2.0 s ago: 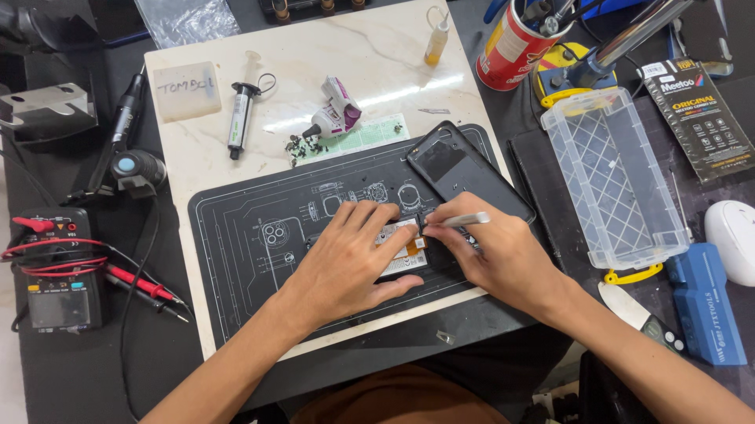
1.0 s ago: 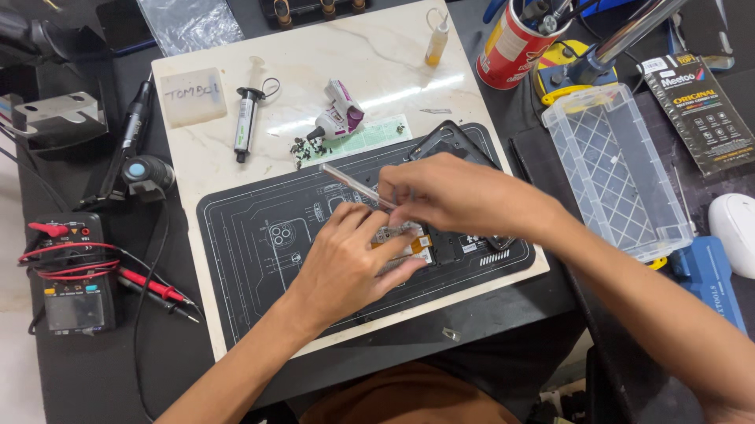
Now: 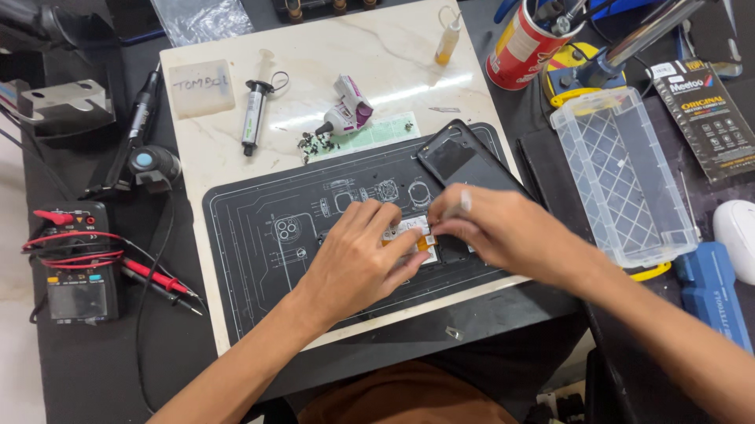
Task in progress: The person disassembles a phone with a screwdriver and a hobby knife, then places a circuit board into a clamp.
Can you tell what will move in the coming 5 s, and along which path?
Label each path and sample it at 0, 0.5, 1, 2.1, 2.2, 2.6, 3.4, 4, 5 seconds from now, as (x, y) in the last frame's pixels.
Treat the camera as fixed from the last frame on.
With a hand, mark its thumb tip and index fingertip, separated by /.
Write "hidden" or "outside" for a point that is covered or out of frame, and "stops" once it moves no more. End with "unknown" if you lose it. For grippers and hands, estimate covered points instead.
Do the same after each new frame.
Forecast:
silver hobby knife: (455, 207) (494, 231) (492, 240) (488, 261) (486, 260) (446, 225) (380, 204) (443, 180) (497, 144)
small black speaker cover: (452, 233) (452, 233) (452, 233) (452, 233) (452, 233) (451, 237) (451, 242) hidden (494, 206)
left hand: (422, 259)/(415, 233) (422, 262)/(414, 234) (421, 260)/(414, 234) (403, 254)/(407, 237) (402, 254)/(408, 237) (399, 238)/(407, 231) (321, 167)/(340, 163) (346, 183)/(361, 178) (342, 191)/(352, 187)
right hand: (442, 236)/(439, 220) (462, 255)/(459, 238) (460, 257)/(457, 243) (463, 259)/(457, 248) (460, 258)/(454, 246) (445, 249)/(442, 238) (412, 242)/(416, 232) (445, 239)/(480, 216) (522, 171)/(516, 183)

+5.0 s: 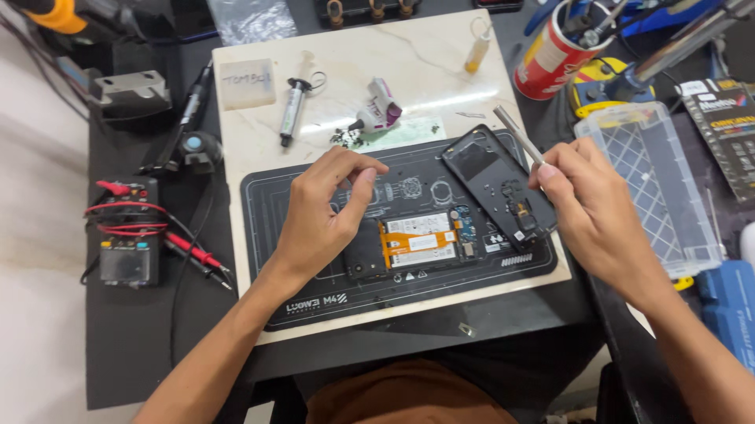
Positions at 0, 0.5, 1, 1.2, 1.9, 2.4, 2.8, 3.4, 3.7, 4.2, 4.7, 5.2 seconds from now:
silver hobby knife: (523, 140) (473, 205) (460, 240) (457, 236) (459, 235) (458, 227) (458, 234) (456, 231) (458, 229) (463, 227) (470, 293) (458, 279)
left hand: (370, 175)/(379, 172) (367, 281)/(354, 218) (366, 296)/(360, 220) (368, 295)/(360, 220) (367, 292)/(360, 217) (369, 289)/(360, 216) (371, 287)/(358, 216) (374, 280)/(372, 222) (373, 287)/(383, 267) (376, 285)/(401, 252) (373, 286)/(383, 251) (371, 285)/(373, 254)
right hand: (546, 167)/(538, 180) (441, 230)/(437, 219) (427, 254)/(424, 240) (430, 247)/(426, 236) (432, 240)/(432, 235) (432, 235)/(435, 233) (431, 242)/(430, 237) (428, 238)/(431, 236) (428, 239)/(432, 236) (432, 236)/(437, 232) (428, 288)/(434, 280) (421, 278)/(428, 270)

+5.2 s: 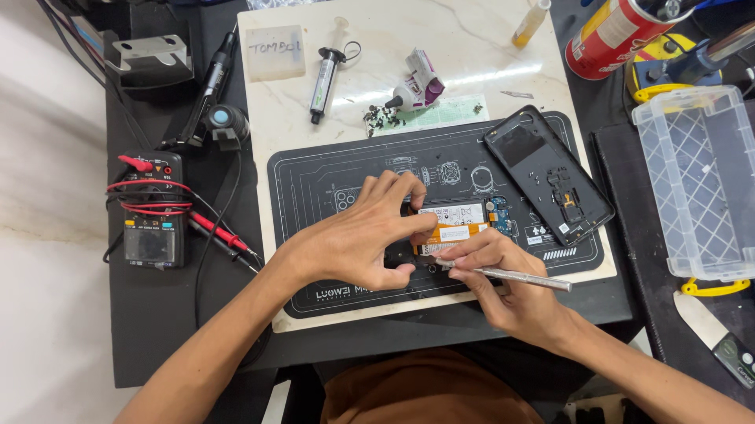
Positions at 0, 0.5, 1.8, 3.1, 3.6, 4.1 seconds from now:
silver hobby knife: (500, 274) (498, 271) (517, 232) (700, 98) (685, 105) (676, 110)
black motherboard cover with camera lens: (400, 250) (401, 250) (413, 234) (535, 128) stops
left hand: (406, 276)/(409, 244) (407, 275)/(410, 244) (431, 209)/(448, 193) (538, 162)/(555, 133) (545, 172)/(551, 136) (541, 172)/(542, 140)
right hand: (459, 272)/(468, 263) (460, 270)/(467, 263) (472, 263)/(474, 238) (635, 123)/(631, 130) (629, 128)/(624, 133) (622, 133)/(620, 139)

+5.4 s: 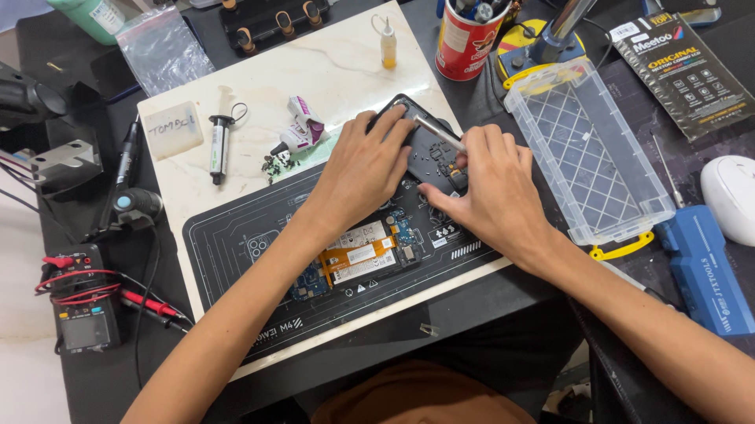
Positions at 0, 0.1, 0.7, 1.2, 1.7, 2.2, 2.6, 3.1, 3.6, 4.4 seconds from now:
silver hobby knife: (448, 139) (448, 138) (473, 119) (466, 156) (445, 163) stops
left hand: (406, 153)/(407, 123) (408, 150)/(409, 118) (388, 173)/(383, 132) (284, 207)/(282, 184) (321, 258)/(311, 222) (338, 274)/(330, 238) (340, 276)/(329, 241) (339, 277)/(330, 242) (336, 273)/(329, 244) (343, 284)/(332, 243)
right hand: (426, 193)/(461, 157) (426, 193)/(463, 158) (477, 143)/(490, 147) (479, 171)/(480, 147) (411, 236)/(403, 223) (386, 234)/(397, 221) (385, 218)/(397, 213) (414, 237)/(420, 231) (403, 245)/(415, 241) (396, 238)/(412, 241)

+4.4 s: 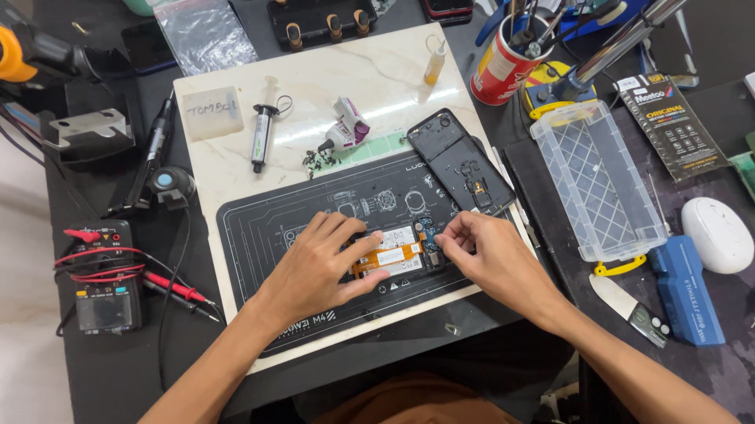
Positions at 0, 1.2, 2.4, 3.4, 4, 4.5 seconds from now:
opened phone body with battery and orange cable: (387, 254) (386, 253) (375, 263) (383, 259) (441, 188) (465, 175)
small blue circuit board: (431, 233) (431, 235) (428, 241) (383, 218) hidden hidden
left hand: (384, 278)/(377, 238) (387, 291)/(376, 237) (304, 207)/(314, 190) (345, 237)/(348, 210) (341, 231)/(343, 206) (344, 236)/(344, 212)
right hand: (439, 239)/(450, 244) (443, 236)/(451, 239) (433, 250)/(442, 246) (393, 292)/(386, 222) (449, 228)/(451, 155) (465, 207)/(473, 142)

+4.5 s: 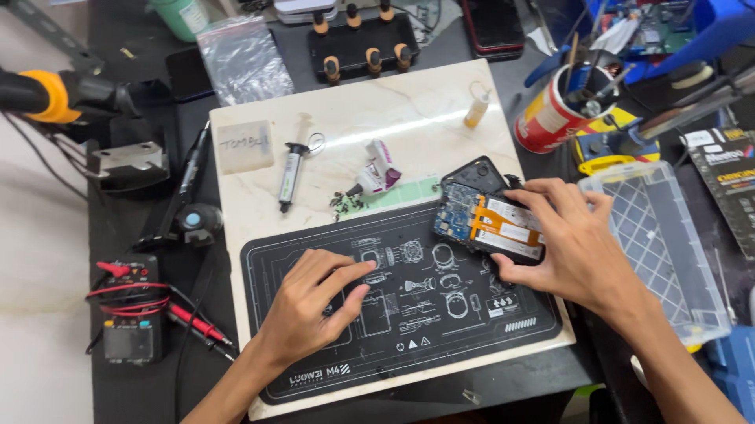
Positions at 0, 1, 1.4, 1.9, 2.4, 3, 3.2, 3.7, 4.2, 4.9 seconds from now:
small blue circuit board: hidden (434, 284) (432, 288) (438, 292) (442, 323) (424, 292) (392, 296) (384, 285) stops
white battery box: (304, 5) (304, 5) (304, 5) (304, 5) (304, 5) (304, 5) (304, 5) (304, 5) outside outside
left hand: (365, 291)/(366, 266) (363, 293)/(366, 274) (362, 295)/(364, 277) (358, 295)/(362, 274) (363, 296)/(364, 280) (367, 296)/(371, 280) (357, 280)/(360, 271) (324, 85)/(331, 87) (321, 11)/outside outside/(297, 6)
right hand: (499, 266)/(512, 196) (438, 325)/(435, 289) (436, 329)/(430, 293) (444, 323)/(441, 296) (444, 321)/(437, 310) (436, 330)/(420, 306) (407, 321)/(393, 312) (374, 132)/(376, 127) (351, 8)/(345, 10) (350, 1)/(341, 1)

